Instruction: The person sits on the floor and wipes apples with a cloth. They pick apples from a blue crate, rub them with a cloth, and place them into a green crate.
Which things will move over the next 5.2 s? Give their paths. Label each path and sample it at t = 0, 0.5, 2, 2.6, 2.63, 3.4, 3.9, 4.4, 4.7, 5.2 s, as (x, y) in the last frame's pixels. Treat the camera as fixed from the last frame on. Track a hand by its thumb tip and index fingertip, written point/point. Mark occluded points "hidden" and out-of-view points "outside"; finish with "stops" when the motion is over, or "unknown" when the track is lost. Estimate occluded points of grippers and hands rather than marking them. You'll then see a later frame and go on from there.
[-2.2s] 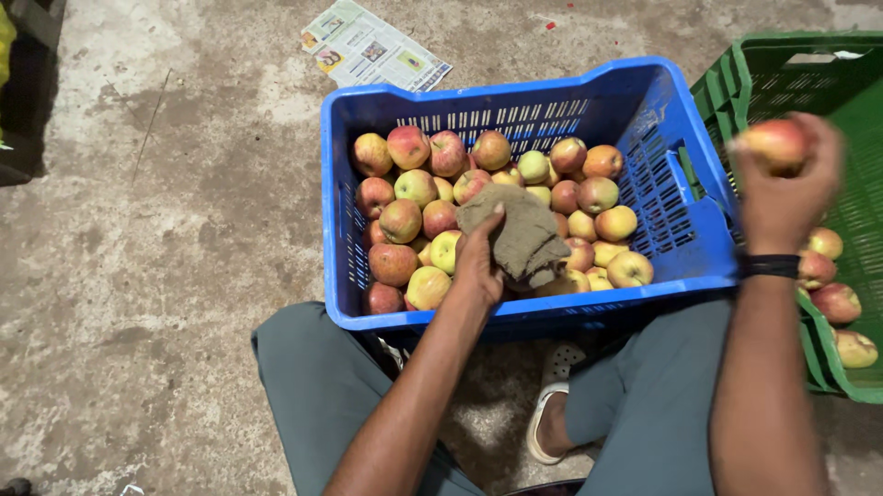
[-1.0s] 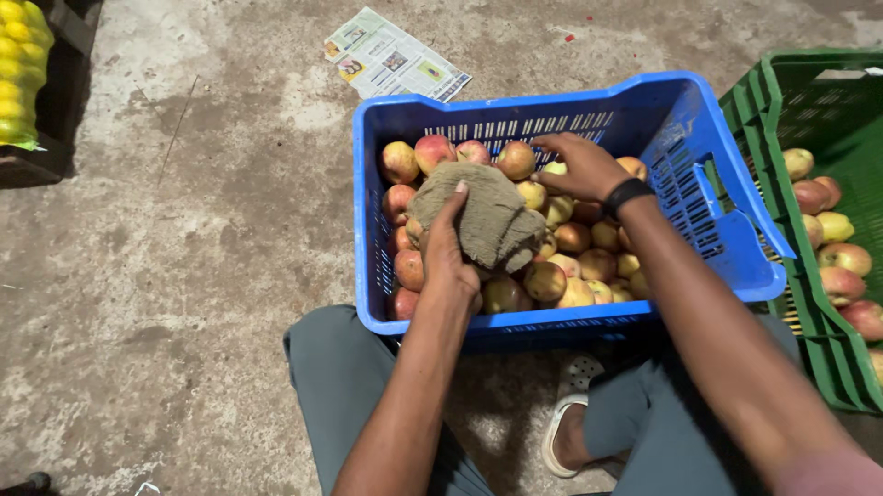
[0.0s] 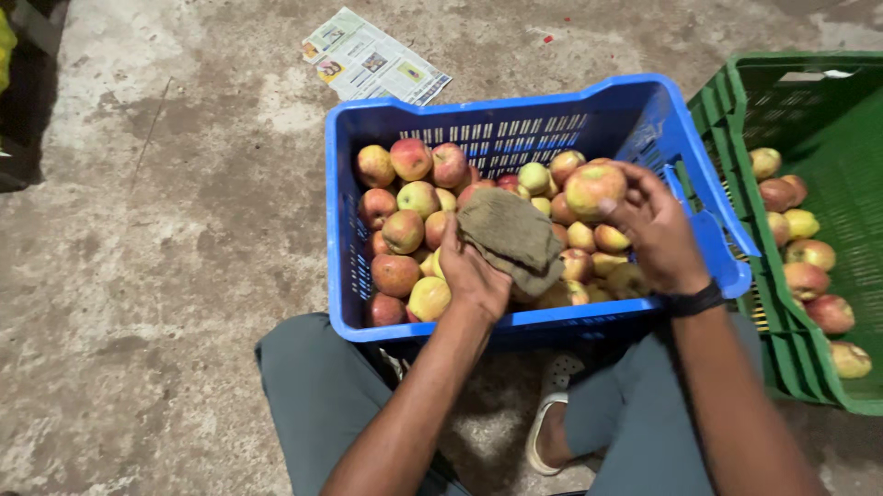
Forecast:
grey-brown cloth: (512, 240) (527, 237) (521, 245) (531, 249) (533, 251) (524, 257) (517, 237) (520, 246) (530, 257) (526, 257)
red-yellow apple with green sticker: (595, 190) (537, 250) (551, 240) (580, 217) (582, 216) (553, 252) (538, 269) (549, 267) (553, 226) (543, 225)
left hand: (449, 214)/(487, 195) (485, 215)/(517, 203) (517, 224)/(524, 212) (503, 215)/(521, 212) (507, 216)/(528, 215) (509, 224)/(524, 222) (498, 227)/(522, 223) (500, 226)/(526, 219) stops
right hand: (594, 212)/(602, 167) (547, 257)/(552, 212) (542, 260)/(554, 210) (563, 241)/(585, 189) (568, 238)/(588, 186) (548, 268)/(549, 220) (547, 292)/(537, 238) (550, 287)/(542, 229) (549, 249)/(562, 195) (541, 256)/(554, 193)

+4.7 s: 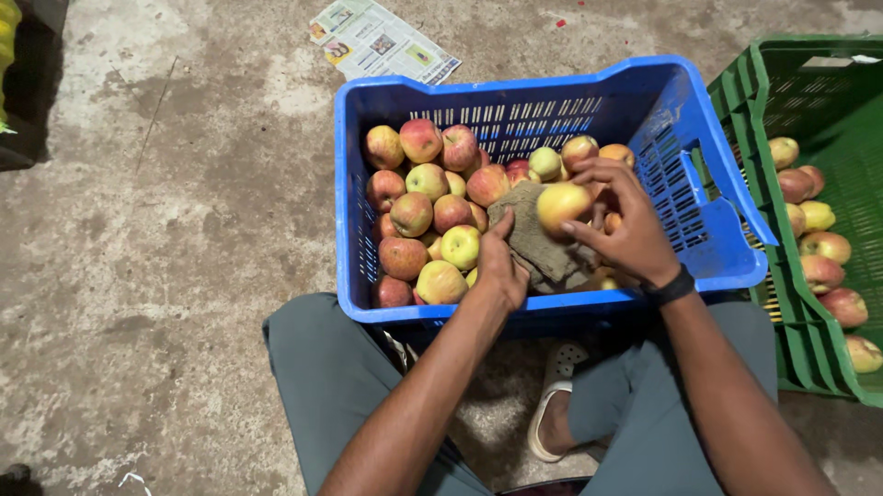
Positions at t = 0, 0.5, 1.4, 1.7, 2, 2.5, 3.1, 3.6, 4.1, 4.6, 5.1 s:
grey-brown cloth: (538, 241) (535, 242) (536, 242) (527, 249) (534, 245) (530, 245) (522, 246) (518, 227) (524, 240) (528, 242) (532, 243)
red-yellow apple with green sticker: (564, 208) (555, 206) (549, 195) (543, 222) (550, 213) (544, 206) (535, 236) (530, 243) (549, 233) stops
right hand: (560, 232)/(575, 177) (551, 238)/(566, 174) (541, 236)/(560, 173) (536, 251)/(541, 189) (544, 247)/(550, 180) (543, 243)/(549, 182) (534, 261)/(533, 199) (540, 259)/(535, 209) (537, 246)/(550, 195) (546, 255)/(545, 204) (541, 257)/(543, 199)

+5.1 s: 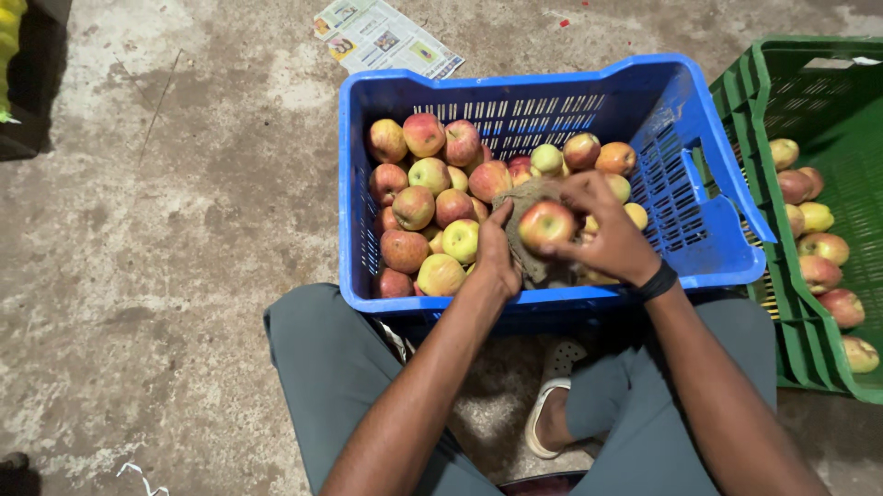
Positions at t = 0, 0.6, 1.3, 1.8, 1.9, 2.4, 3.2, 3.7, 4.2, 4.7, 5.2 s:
red-yellow apple with green sticker: (546, 227) (537, 236) (550, 194) (552, 198) (548, 216) (543, 221) (547, 207) (551, 204) (555, 204) (544, 229) (556, 222)
right hand: (541, 253)/(544, 195) (539, 267)/(527, 202) (543, 232)/(550, 176) (543, 242)/(553, 182) (545, 247)/(552, 187) (546, 247)/(552, 181) (539, 247)/(548, 185) (546, 244)/(553, 185) (547, 242)/(561, 177) (542, 261)/(543, 198) (550, 250)/(551, 189)

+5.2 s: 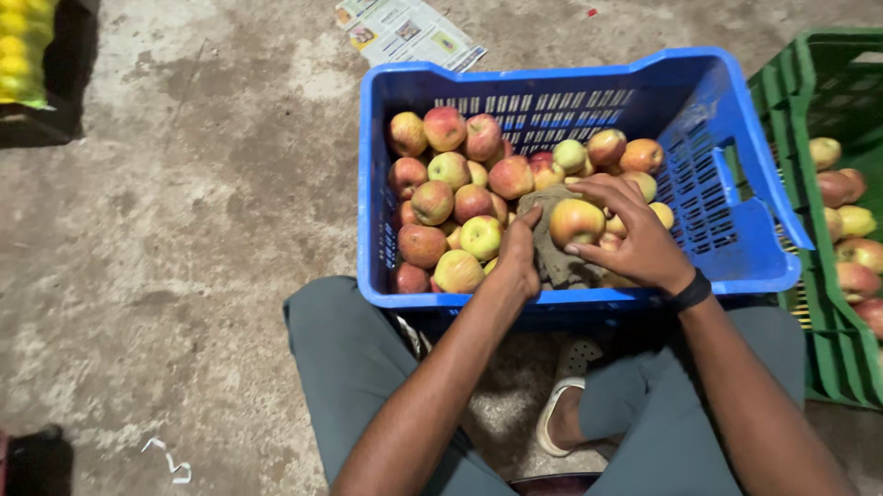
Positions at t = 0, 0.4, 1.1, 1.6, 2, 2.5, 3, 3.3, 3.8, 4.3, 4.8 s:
grey-brown cloth: (557, 245) (549, 251) (550, 241) (537, 236) (539, 244) (543, 241) (552, 248) (547, 217) (551, 243) (541, 236) (543, 237)
red-yellow apple with green sticker: (577, 223) (561, 222) (574, 199) (554, 213) (559, 202) (550, 229) (553, 211) (549, 237) (564, 197) (560, 230) (568, 194)
left hand: (539, 206)/(563, 212) (528, 203)/(561, 205) (525, 202)/(547, 202) (515, 202)/(546, 201) (522, 201)/(550, 195) (521, 198)/(549, 199) (518, 198)/(551, 198) (513, 196)/(545, 193) (521, 193)/(552, 187) (514, 194)/(546, 188) (509, 199)/(542, 189)
right hand: (569, 252)/(572, 189) (546, 251)/(554, 192) (558, 229)/(582, 178) (541, 237)/(563, 192) (545, 233)/(566, 176) (543, 259)/(545, 197) (545, 246)/(562, 180) (550, 267)/(547, 203) (557, 233)/(574, 169) (549, 255)/(562, 199) (551, 232)/(572, 174)

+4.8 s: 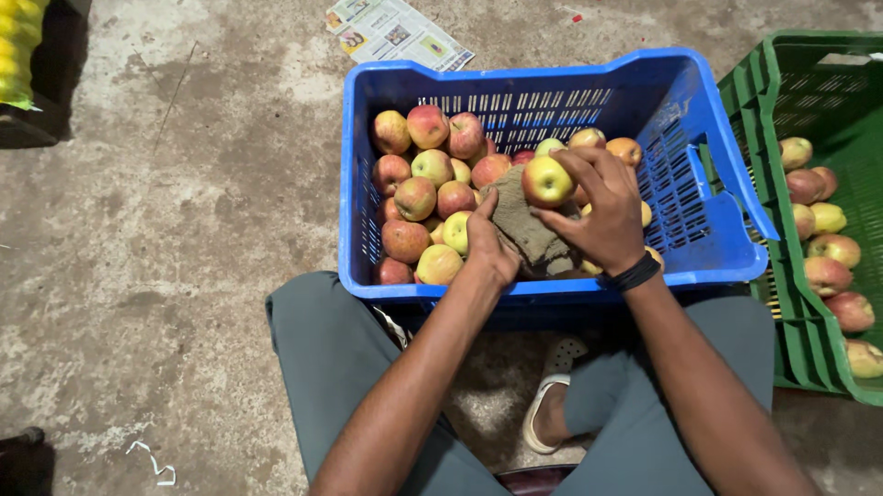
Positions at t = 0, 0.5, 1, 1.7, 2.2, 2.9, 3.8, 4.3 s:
red-yellow apple with green sticker: (548, 182) (533, 187) (555, 188) (533, 197) (538, 199) (529, 212) (532, 221) (529, 208)
right hand: (532, 220)/(551, 162) (527, 229)/(533, 179) (538, 220)/(554, 161) (527, 231)/(538, 172) (524, 235)/(532, 170) (532, 242)/(544, 181) (526, 251)/(529, 188) (527, 236)/(545, 178)

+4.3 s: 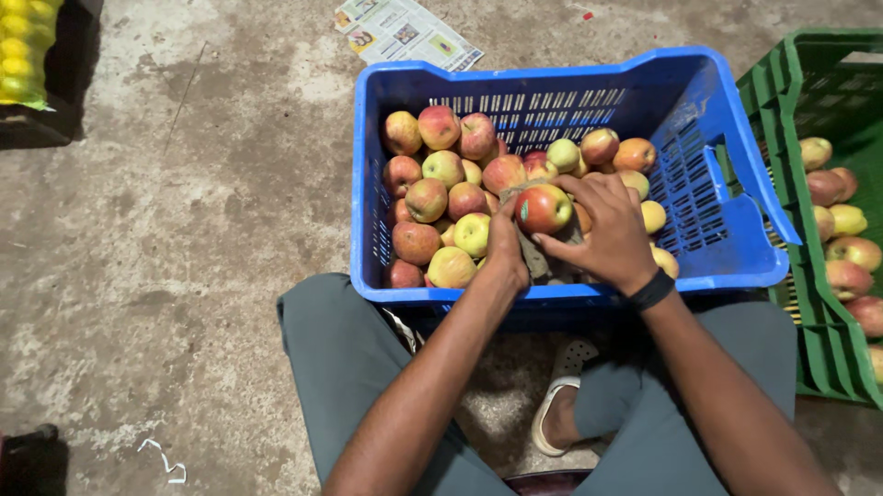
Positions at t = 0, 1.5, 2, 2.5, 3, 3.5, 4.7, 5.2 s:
grey-brown cloth: (535, 242) (548, 229) (547, 232) (551, 234) (536, 240) (544, 231) (545, 239) (557, 249)
red-yellow apple with green sticker: (542, 209) (656, 169) (822, 195) hidden hidden hidden hidden hidden
pink-yellow apple: (505, 174) (505, 174) (505, 174) (505, 174) (497, 173) (566, 143) (564, 194) (564, 213)
left hand: (516, 190)/(549, 187) (514, 192)/(550, 192) (518, 193)/(549, 195) (545, 202)/(547, 197) (536, 212)/(534, 200) (536, 210)/(539, 200) (522, 197)/(554, 196) (528, 199)/(559, 206)
right hand: (539, 237)/(558, 179) (640, 188)/(674, 138) (805, 210)/(823, 200) (609, 126)/(609, 107) (492, 189)/(495, 150) (567, 175)/(566, 123) (561, 228)/(578, 176) (563, 229)/(579, 179)

